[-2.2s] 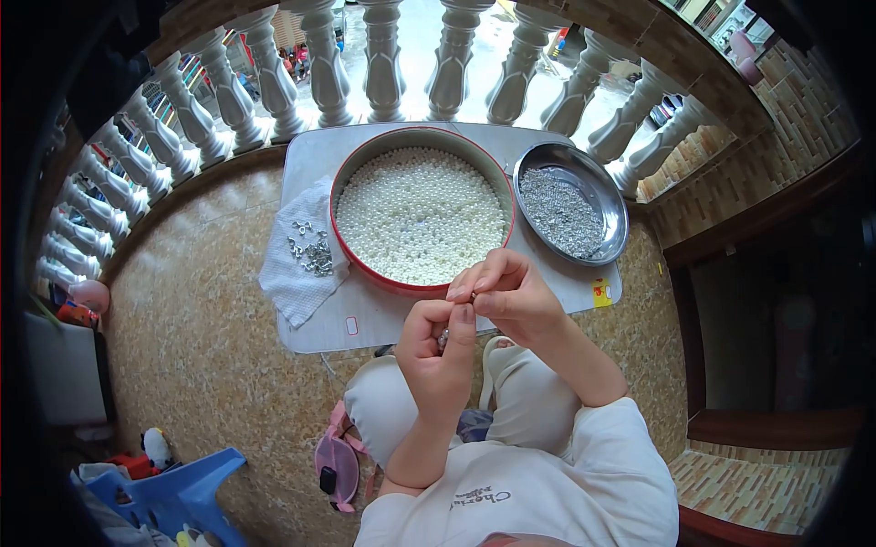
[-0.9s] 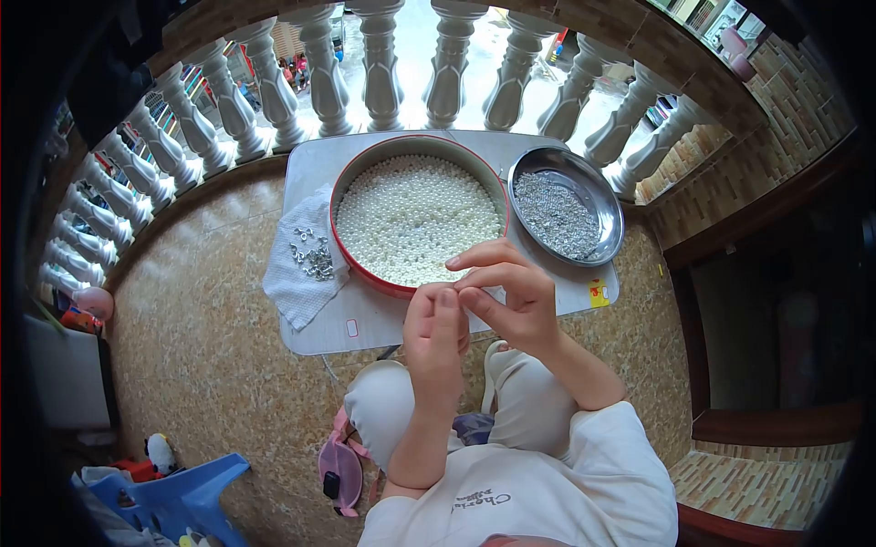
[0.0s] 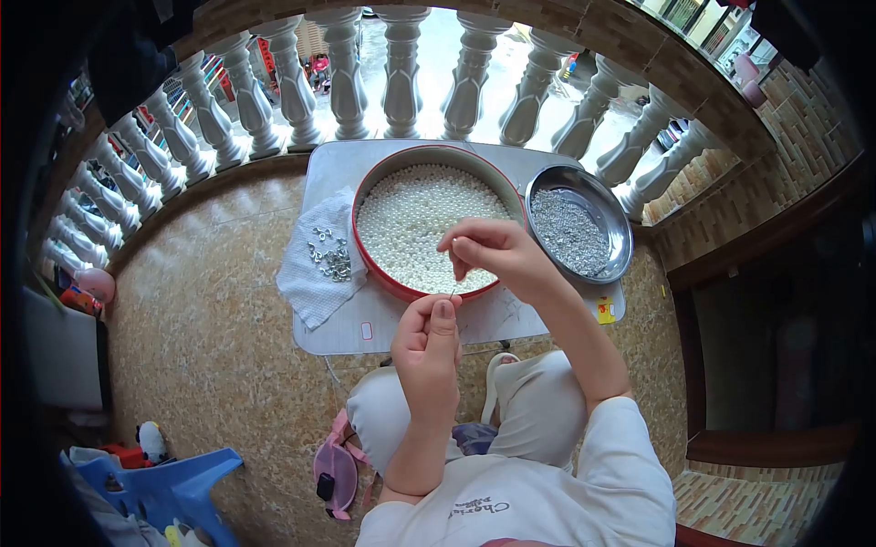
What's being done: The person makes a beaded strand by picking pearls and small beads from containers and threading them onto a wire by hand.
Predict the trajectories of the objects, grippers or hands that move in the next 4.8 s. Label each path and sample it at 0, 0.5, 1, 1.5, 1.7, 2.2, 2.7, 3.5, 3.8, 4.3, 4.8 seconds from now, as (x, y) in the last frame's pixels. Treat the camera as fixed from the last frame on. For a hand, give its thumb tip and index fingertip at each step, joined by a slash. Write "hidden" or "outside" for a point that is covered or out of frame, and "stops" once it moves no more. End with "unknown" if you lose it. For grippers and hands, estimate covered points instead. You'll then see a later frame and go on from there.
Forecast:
beaded wire strand: (453, 293) (432, 336) (426, 336) (426, 339) (455, 317) (446, 332) hidden hidden (433, 355) (436, 358) (459, 323)
white pearl: hidden (459, 291) (457, 301) (455, 312) (455, 316) hidden hidden hidden hidden hidden hidden
left hand: (445, 304)/(455, 302) (454, 309)/(452, 308) (446, 311)/(445, 313) (444, 313)/(449, 320) (440, 309)/(452, 313) (437, 307)/(451, 313) (447, 321)/(454, 328) (452, 317)/(459, 323) (456, 325)/(457, 328) (463, 328)/(459, 333) (453, 317)/(462, 321)
right hand: (455, 259)/(448, 260) (456, 295)/(446, 298) (457, 305)/(442, 305) (467, 315)/(452, 312) (470, 315)/(460, 311) (459, 309)/(456, 310) (568, 245)/(569, 245) (532, 254)/(534, 253) (476, 314)/(477, 302) (479, 332)/(483, 311) (472, 324)/(478, 313)

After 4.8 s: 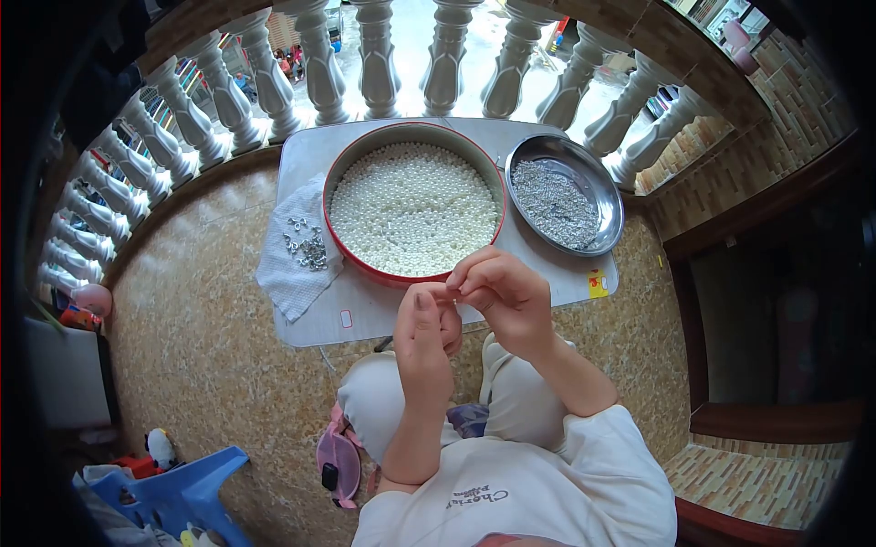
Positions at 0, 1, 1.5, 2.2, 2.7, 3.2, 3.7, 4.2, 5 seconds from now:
beaded wire strand: (446, 302) (423, 323) (411, 333) (419, 334) (430, 331) hidden hidden hidden (464, 351)
left hand: (439, 297)/(449, 300) (421, 294)/(430, 292) (440, 303)/(435, 302) (446, 305)/(444, 305) (446, 306)/(453, 311) (448, 298)/(452, 306) (438, 297)/(439, 307) (408, 307)/(412, 316) (495, 336)/(493, 333)
right hand: (460, 302)/(464, 291) (425, 235)/(429, 236) (450, 280)/(438, 287) (457, 301)/(456, 288) (458, 310)/(462, 304) (557, 197)/(559, 191) (526, 214)/(528, 213) (522, 203)/(523, 199) (509, 325)/(520, 313)

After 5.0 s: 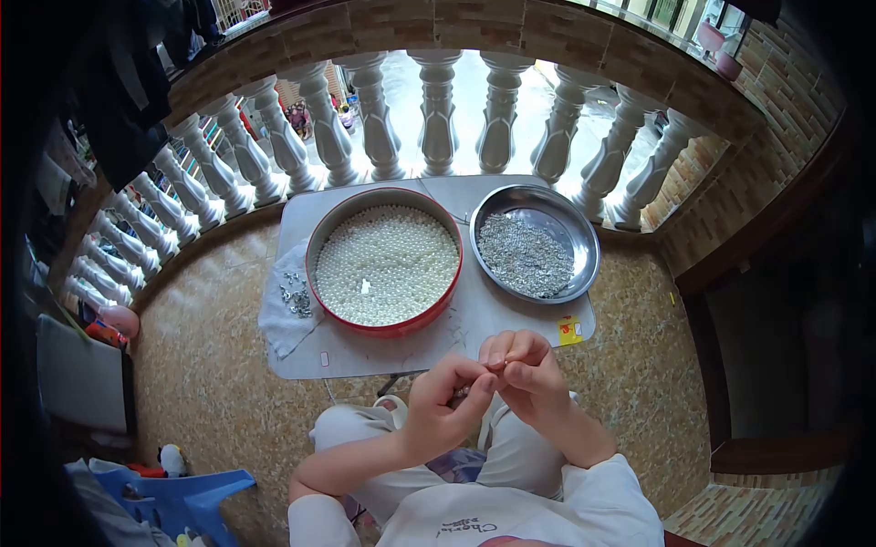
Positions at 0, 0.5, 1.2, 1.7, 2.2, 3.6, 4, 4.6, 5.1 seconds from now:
beaded wire strand: (458, 395) (453, 409) (480, 368) (473, 352) hidden (445, 418) (438, 415) (448, 402) hidden
left hand: (488, 382)/(488, 379) (483, 399)/(481, 401) (475, 373)/(478, 384) (466, 351)/(474, 368) (446, 345)/(451, 354) (479, 410)/(471, 411) (477, 412)/(464, 415) (464, 405)/(467, 401) (432, 363)/(434, 373)
right hand: (503, 371)/(513, 360) (492, 398)/(501, 384) (480, 385)/(485, 378) (475, 346)/(474, 344) (428, 288)/(425, 286) (498, 399)/(491, 392) (487, 405)/(483, 393) (467, 411)/(472, 407) (538, 491)/(526, 481)

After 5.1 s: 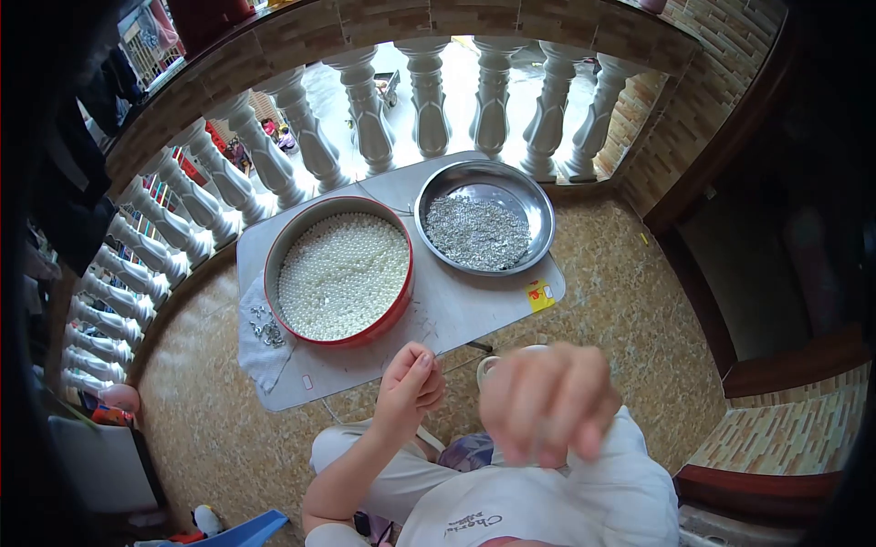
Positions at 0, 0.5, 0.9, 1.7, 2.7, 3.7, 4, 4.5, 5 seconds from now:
left hand: (427, 357)/(432, 366) (456, 351)/(458, 360) (483, 345)/(484, 354) (456, 372)/(456, 381) (434, 365)/(439, 373) (425, 349)/(433, 358) (404, 343)/(413, 350) (477, 380)/(471, 376) (481, 388)/(475, 386)
right hand: (561, 456)/(547, 448) outside/(643, 529) (674, 509)/(640, 494) outside (476, 378)/(490, 388) (473, 249)/(477, 246) (483, 239)/(485, 238) (490, 354)/(489, 347) (493, 376)/(497, 363)

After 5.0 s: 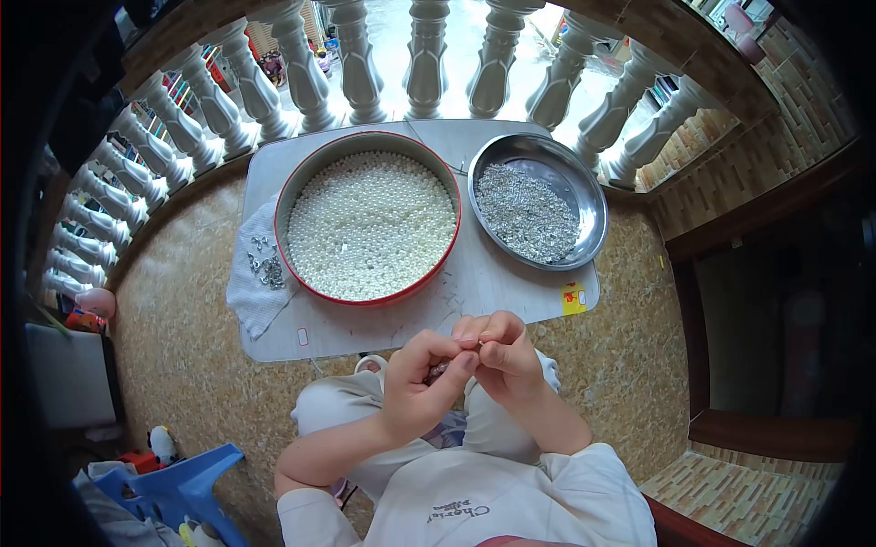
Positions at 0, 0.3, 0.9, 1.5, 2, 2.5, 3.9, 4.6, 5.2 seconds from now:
beaded wire strand: (437, 371) (446, 366) (471, 323) hidden hidden (437, 327) (445, 317) hidden hidden
white pearl: hidden hidden hidden hidden hidden (473, 272) (446, 317) hidden hidden
left hand: (469, 362)/(463, 359) (476, 359)/(470, 356) (464, 328)/(468, 330) (459, 286)/(465, 294) (456, 282)/(458, 288) (460, 307)/(463, 304) (440, 304)/(444, 317) (403, 307)/(409, 321) (400, 312)/(405, 325)
right hand: (484, 354)/(491, 341) (494, 353)/(501, 337) (485, 331)/(480, 326) (465, 266)/(461, 263) (408, 238)/(406, 237) (468, 278)/(458, 282) (464, 308)/(453, 304) (517, 533)/(545, 532) outside/(538, 540)

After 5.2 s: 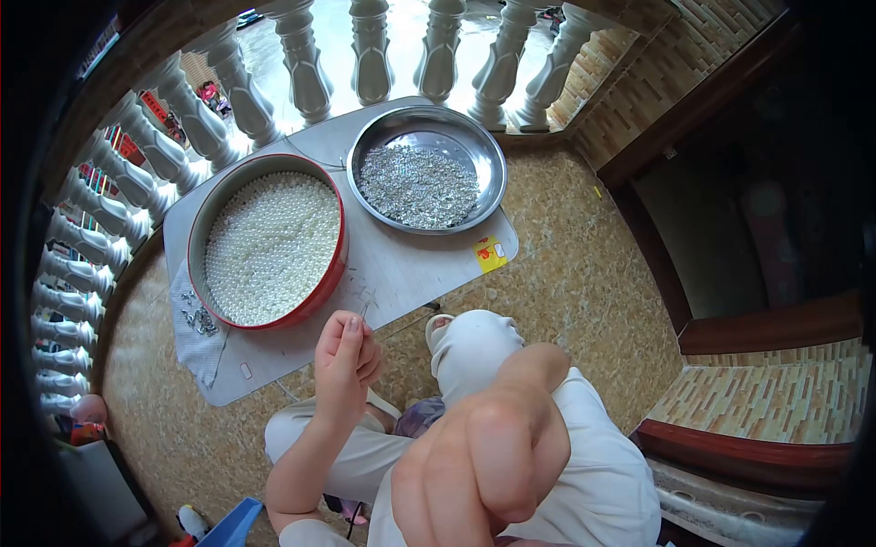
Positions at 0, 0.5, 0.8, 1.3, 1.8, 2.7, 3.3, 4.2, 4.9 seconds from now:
beaded wire strand: hidden hidden (401, 304) (422, 287) (405, 339) (401, 353) (409, 304) hidden (370, 332)
left hand: (355, 321)/(365, 332) (370, 309)/(383, 319) (390, 309)/(402, 317) (416, 295)/(427, 301) (430, 316)/(422, 319) (426, 329)/(418, 332) (407, 306)/(419, 310) (362, 304)/(374, 303) (389, 311)/(391, 316)
right hand: (502, 526)/(532, 512) (417, 179)/(417, 175) (419, 197)/(419, 195) (448, 173)/(445, 166) (436, 309)/(428, 291) (432, 312)/(426, 305) (409, 305)/(414, 295) (341, 254)/(341, 255) (404, 303)/(398, 293)

